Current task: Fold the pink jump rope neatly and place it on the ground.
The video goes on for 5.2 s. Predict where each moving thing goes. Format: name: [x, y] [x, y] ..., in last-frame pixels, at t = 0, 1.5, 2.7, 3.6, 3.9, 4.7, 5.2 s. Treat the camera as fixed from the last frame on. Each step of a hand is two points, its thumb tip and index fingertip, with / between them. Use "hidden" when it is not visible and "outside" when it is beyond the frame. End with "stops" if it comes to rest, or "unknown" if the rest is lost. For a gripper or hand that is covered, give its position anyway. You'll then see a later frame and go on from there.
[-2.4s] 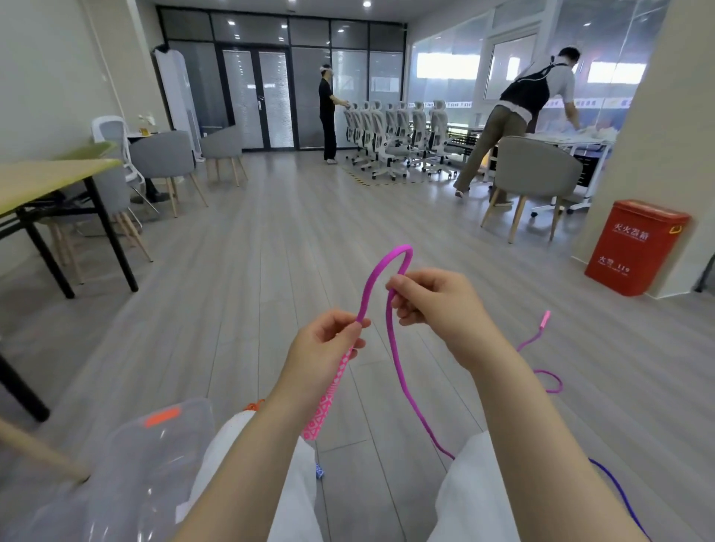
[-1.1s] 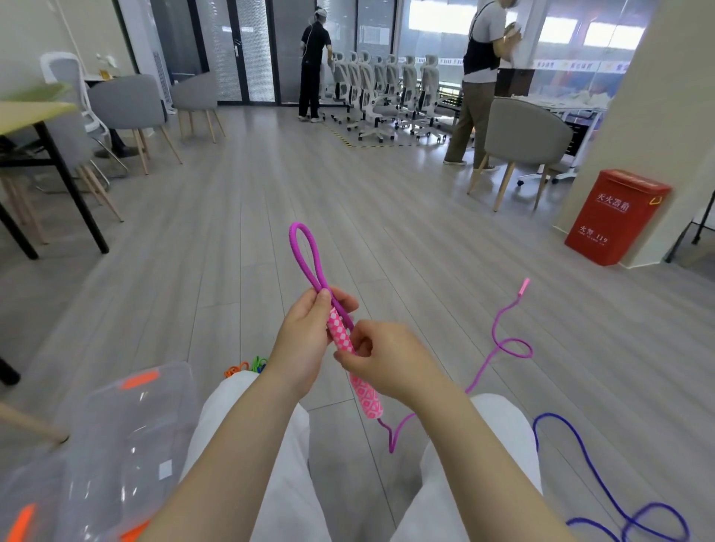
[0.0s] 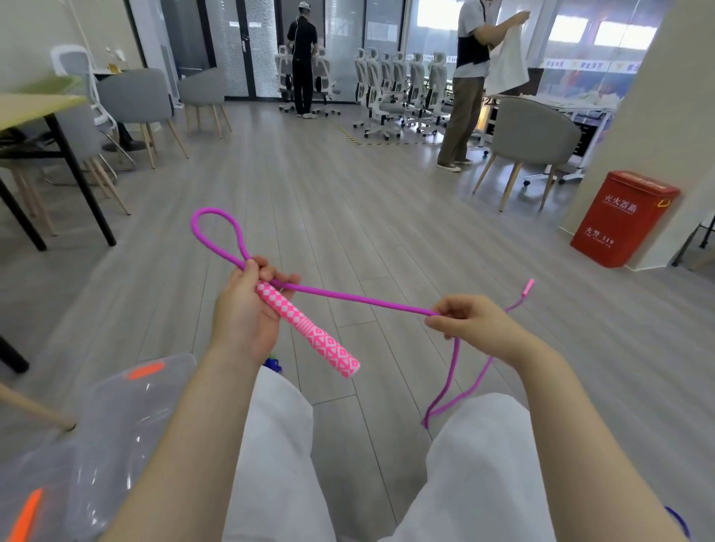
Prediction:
pink jump rope: [285, 286] [354, 319] [367, 308] [347, 298] [328, 291] [287, 302] [336, 299]
left hand: [254, 260]/[266, 262] [365, 302]/[375, 316] [373, 308]/[394, 310] [347, 294]/[363, 308] [328, 280]/[343, 289] [280, 284]/[295, 293] [335, 289]/[353, 285]
right hand: [425, 322]/[428, 326] [387, 253]/[390, 252] [353, 242]/[348, 238] [398, 287]/[377, 276] [367, 379]/[350, 373] [403, 305]/[396, 317] [359, 267]/[358, 279]

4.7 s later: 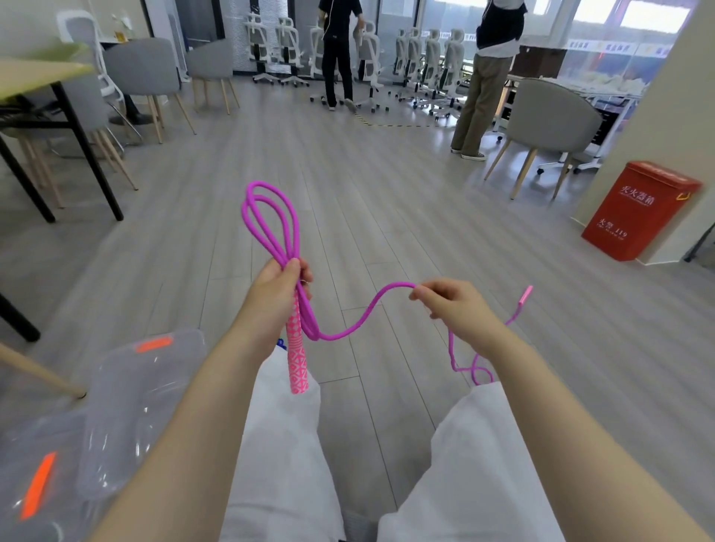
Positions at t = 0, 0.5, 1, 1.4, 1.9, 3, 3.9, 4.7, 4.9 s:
pink jump rope: [298, 279] [349, 278] [355, 284] [313, 285] [310, 286] [350, 280] [369, 282] [302, 257] [291, 255]
left hand: [292, 262]/[307, 271] [348, 268]/[367, 265] [354, 267]/[375, 269] [303, 264]/[315, 267] [302, 265]/[317, 268] [353, 271]/[374, 275] [373, 274]/[393, 270] [303, 235]/[318, 243] [291, 238]/[306, 248]
right hand: [415, 287]/[408, 299] [374, 246]/[372, 259] [368, 251]/[362, 258] [345, 331]/[366, 328] [355, 375]/[369, 377] [392, 271]/[393, 274] [375, 259]/[384, 268] [387, 373]/[383, 363] [414, 330]/[420, 321]

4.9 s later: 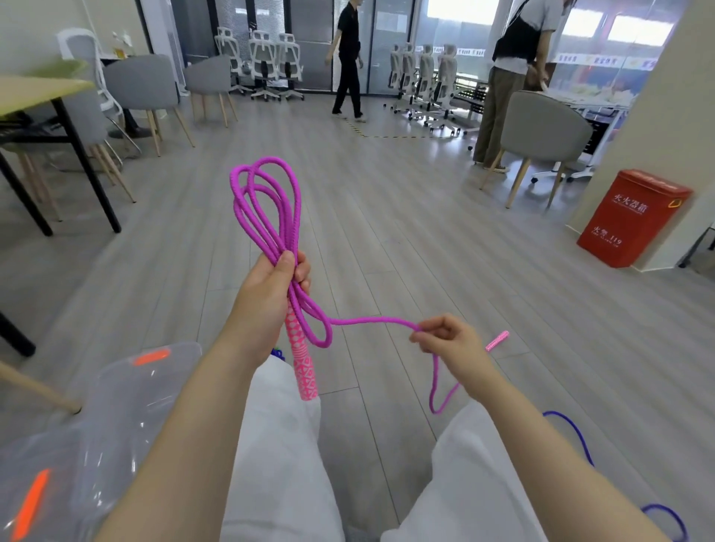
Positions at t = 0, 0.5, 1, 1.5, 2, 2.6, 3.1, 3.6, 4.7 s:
pink jump rope: [290, 268] [340, 281] [364, 300] [311, 271] [358, 301] [372, 307] [350, 286] [319, 275] [369, 300]
left hand: [290, 251]/[305, 261] [344, 275]/[363, 278] [367, 291]/[386, 291] [314, 262]/[328, 263] [364, 295]/[380, 293] [376, 299]/[391, 294] [355, 281]/[373, 276] [322, 271]/[338, 267] [372, 294]/[388, 286]
right hand: [413, 340]/[419, 332] [375, 296]/[372, 293] [371, 296]/[396, 281] [398, 351]/[402, 343] [406, 287]/[404, 292] [405, 260]/[404, 270] [373, 397]/[360, 369] [397, 381]/[397, 380] [391, 298]/[387, 277]

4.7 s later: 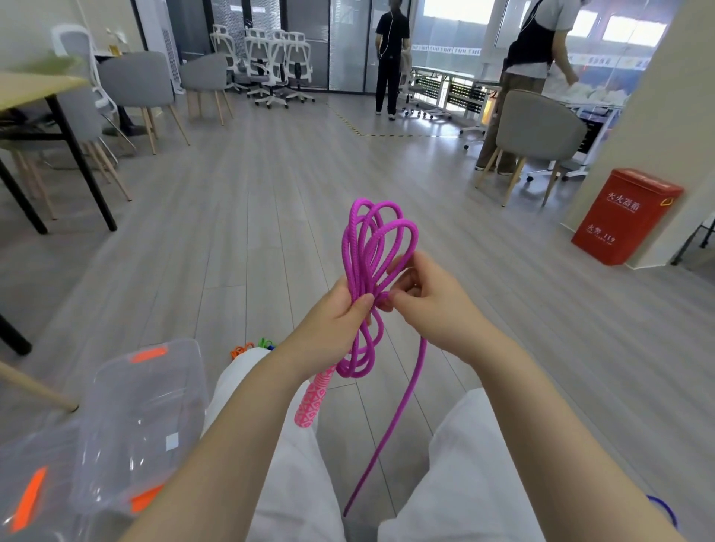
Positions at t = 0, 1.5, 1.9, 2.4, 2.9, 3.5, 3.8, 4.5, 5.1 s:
pink jump rope: [366, 293] [372, 307] [367, 304] [353, 290] [336, 264] [305, 264] [336, 285] [364, 301] [335, 286]
left hand: [369, 288]/[385, 279] [382, 304]/[393, 281] [374, 301]/[387, 290] [356, 286]/[369, 280] [339, 258]/[354, 251] [306, 263]/[316, 251] [343, 279]/[356, 265] [371, 294]/[386, 275] [342, 280]/[346, 263]
right hand: [388, 291]/[384, 271] [382, 248]/[385, 242] [389, 233]/[385, 232] [356, 360]/[346, 346] [362, 371]/[355, 371] [411, 313]/[404, 324] [383, 296]/[381, 309] [375, 302]/[388, 320] [409, 336]/[409, 340]

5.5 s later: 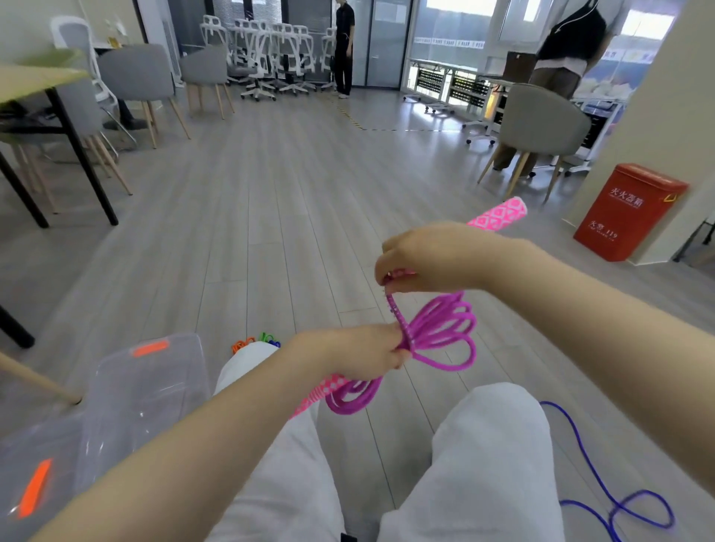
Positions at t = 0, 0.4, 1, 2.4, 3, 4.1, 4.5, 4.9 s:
pink jump rope: [409, 339] [402, 309] [375, 303] [349, 294] [358, 291] [331, 285] [332, 279] [336, 272]
left hand: [407, 351]/[399, 358] [404, 319]/[411, 330] [378, 308]/[374, 308] [354, 293]/[366, 279] [365, 291]/[370, 268] [342, 275]/[334, 260] [345, 269]/[336, 254] [342, 263]/[340, 247]
right hand: [383, 285]/[381, 280] [397, 325]/[392, 332] [385, 323]/[381, 336] [381, 340]/[385, 319] [373, 349]/[387, 325] [351, 340]/[338, 308] [347, 345]/[349, 308] [356, 319]/[353, 303]

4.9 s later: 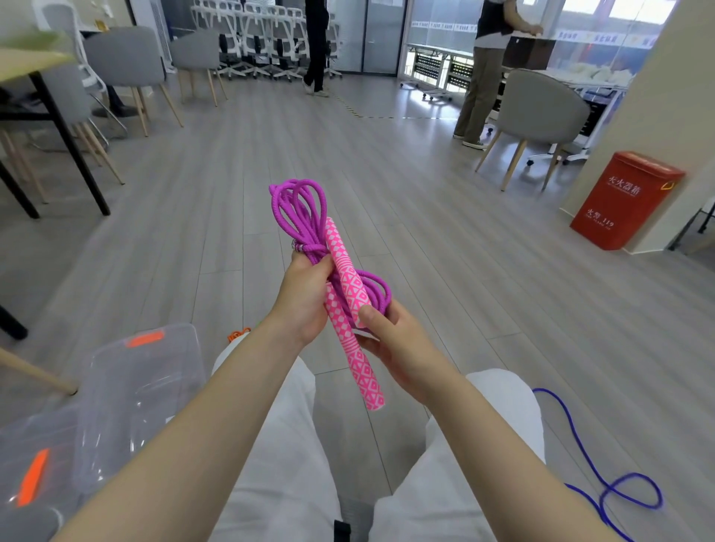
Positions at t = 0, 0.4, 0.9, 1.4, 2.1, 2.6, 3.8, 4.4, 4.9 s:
pink jump rope: [330, 259] [332, 257] [340, 257] [334, 262] [346, 273] [361, 286] [373, 309] [361, 293] [337, 301]
left hand: [336, 250]/[335, 235] [340, 249]/[335, 235] [344, 253]/[335, 232] [340, 261]/[332, 246] [342, 270]/[337, 246] [349, 285]/[359, 265] [353, 299]/[383, 279] [371, 275]/[358, 255] [338, 259]/[345, 268]
right hand: [350, 307]/[348, 291] [353, 305]/[361, 295] [364, 297]/[375, 301] [358, 307]/[373, 325] [357, 319]/[376, 340] [362, 313]/[358, 321] [385, 287]/[362, 305] [364, 301]/[359, 307] [358, 297]/[351, 318]

